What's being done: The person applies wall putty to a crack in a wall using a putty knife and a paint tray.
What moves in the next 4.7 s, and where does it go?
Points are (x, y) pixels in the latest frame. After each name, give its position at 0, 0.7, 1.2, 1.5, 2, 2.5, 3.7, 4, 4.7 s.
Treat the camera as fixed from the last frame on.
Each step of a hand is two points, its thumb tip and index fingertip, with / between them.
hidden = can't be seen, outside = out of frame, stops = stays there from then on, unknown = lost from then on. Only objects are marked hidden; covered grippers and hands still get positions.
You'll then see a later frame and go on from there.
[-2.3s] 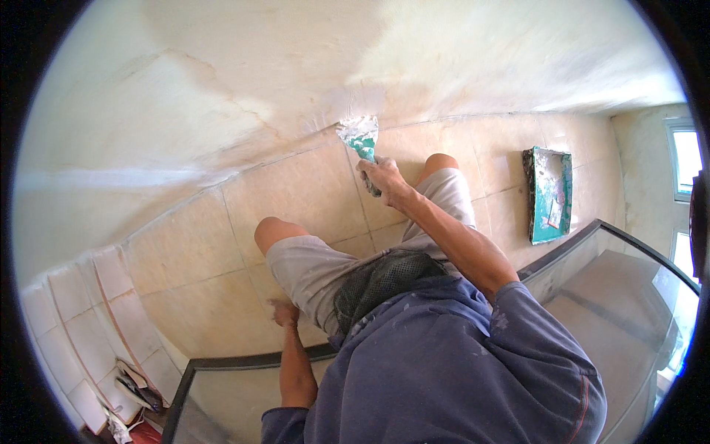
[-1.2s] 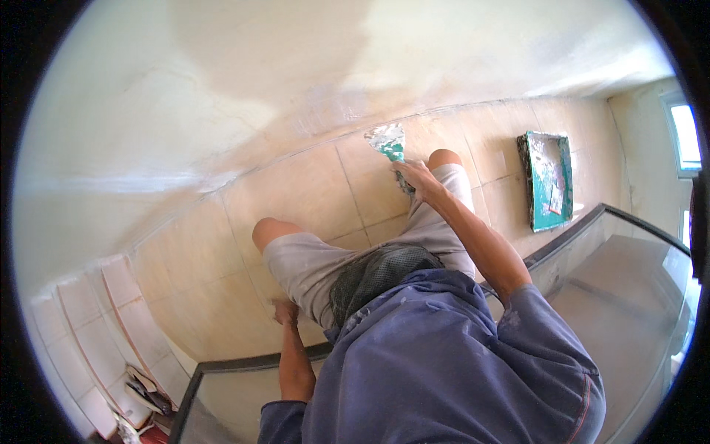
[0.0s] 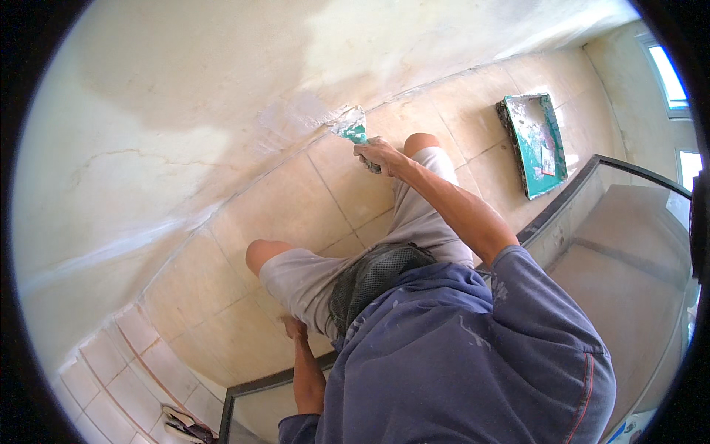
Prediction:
green putty knife: (357, 135) (354, 120) (370, 119) (366, 141) (359, 129) (358, 119) (332, 146) (325, 140) (336, 154)
right hand: (354, 151)/(360, 156) (343, 126)/(348, 132) (380, 149)/(386, 155) (365, 160)/(373, 164) (359, 152)/(366, 156) (357, 145)/(367, 151) (332, 167)/(339, 171) (324, 162)/(331, 168) (340, 182)/(347, 187)

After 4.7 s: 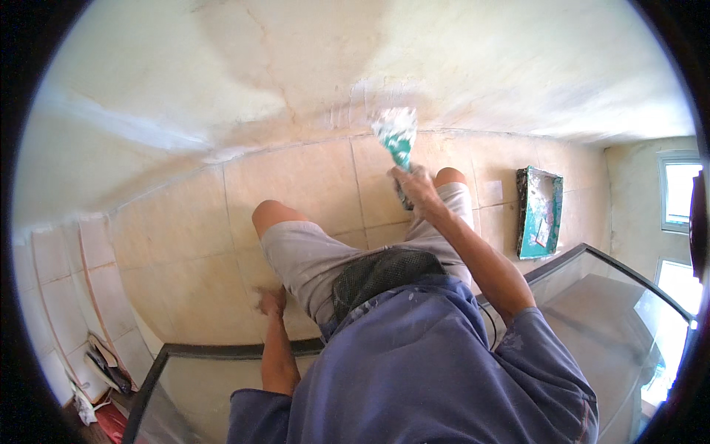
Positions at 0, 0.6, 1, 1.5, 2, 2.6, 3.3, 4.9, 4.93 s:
green putty knife: (399, 148) (366, 152) (367, 142) (375, 119) (419, 154) (420, 140) (400, 147) (375, 165) (374, 164)
right hand: (393, 173)/(395, 180) (360, 167)/(363, 173) (358, 160)/(362, 166) (364, 143)/(369, 153) (415, 170)/(418, 178) (414, 157)/(418, 166) (394, 165)/(396, 173) (368, 181)/(372, 187) (367, 180)/(371, 186)

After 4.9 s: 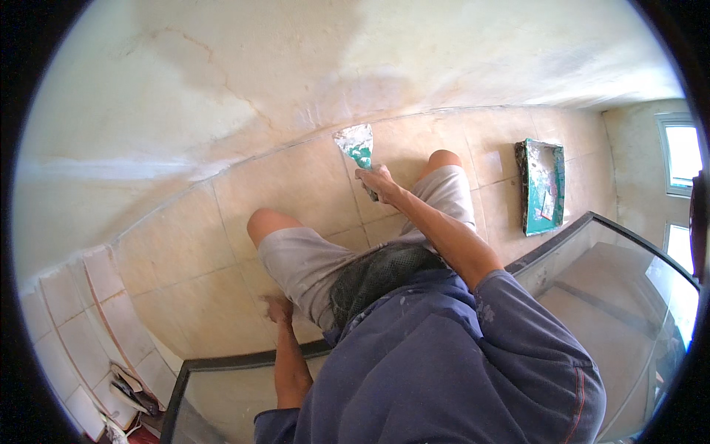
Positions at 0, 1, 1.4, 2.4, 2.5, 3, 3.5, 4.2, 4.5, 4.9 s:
green putty knife: (363, 157) (361, 131) (375, 109) (333, 156) (332, 154) (326, 145) (367, 159) (345, 150) (344, 134) (352, 164)
right hand: (358, 174)/(363, 179) (354, 155)/(360, 162) (366, 143)/(374, 150) (327, 174)/(331, 178) (326, 173)/(330, 177) (319, 166)/(325, 171) (364, 180)/(369, 186) (339, 166)/(343, 170) (335, 138)/(342, 138) (348, 183)/(355, 188)

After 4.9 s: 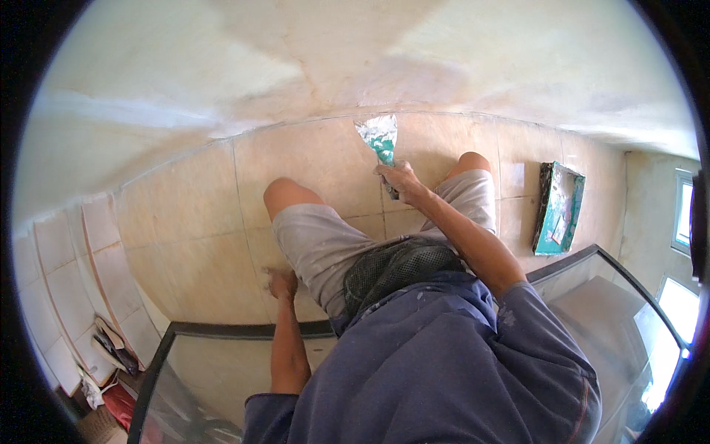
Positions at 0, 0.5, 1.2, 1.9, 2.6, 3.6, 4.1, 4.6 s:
green putty knife: (385, 150) (376, 139) (379, 127) (415, 141) (396, 135) (417, 103) (396, 153) (372, 137)
right hand: (377, 169)/(383, 175) (367, 157)/(371, 163) (366, 148)/(372, 153) (407, 159)/(412, 169) (386, 152)/(389, 158) (400, 131)/(405, 143) (388, 172)/(390, 177) (362, 155)/(366, 162)

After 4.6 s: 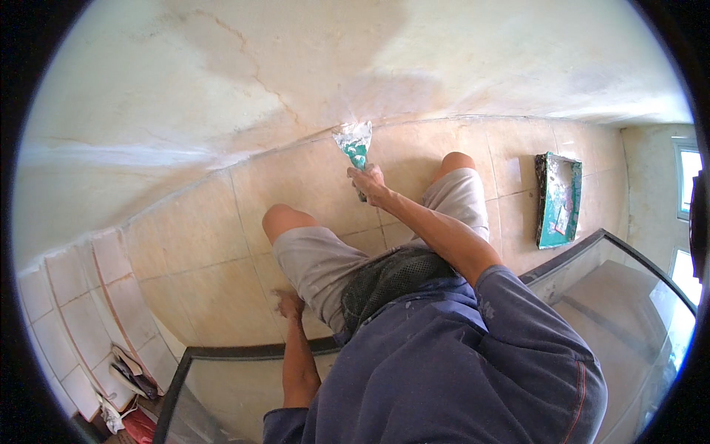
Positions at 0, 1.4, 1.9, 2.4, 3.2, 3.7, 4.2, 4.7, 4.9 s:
green putty knife: (357, 154) (406, 157) (392, 145) (385, 161) (318, 130) (332, 177) (318, 157) (310, 135) (314, 126)
left hand: (302, 293)/(273, 291) (291, 293)/(284, 285) (298, 296)/(273, 294) (301, 286)/(273, 292) (282, 300)/(263, 308) (275, 295)/(257, 310) stops
right hand: (349, 173)/(355, 179) (400, 177)/(407, 182) (390, 164)/(396, 171) (386, 183)/(394, 174) (306, 122)/(312, 125) (331, 191)/(335, 196) (313, 170)/(316, 174) (309, 132)/(312, 136) (314, 127)/(317, 136)

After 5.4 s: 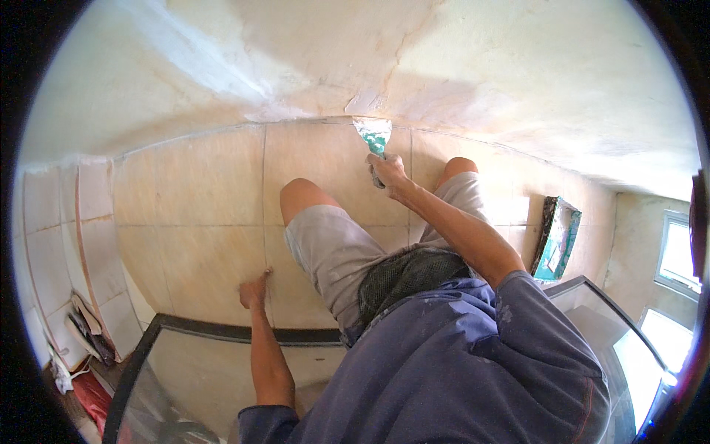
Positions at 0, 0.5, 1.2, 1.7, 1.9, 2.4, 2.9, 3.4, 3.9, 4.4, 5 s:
green putty knife: (376, 144) (381, 136) (359, 143) (363, 133) (377, 123) (412, 133) (375, 142) (384, 122) (435, 67) (363, 148) (362, 132)
right hand: (368, 160)/(371, 167) (373, 150)/(375, 157) (352, 160)/(355, 166) (353, 149)/(357, 155) (372, 132)/(376, 135) (411, 153)/(411, 159) (367, 158)/(369, 165) (377, 137)/(380, 145) (455, 61)/(454, 76) (357, 165)/(360, 170) (350, 149)/(354, 156)

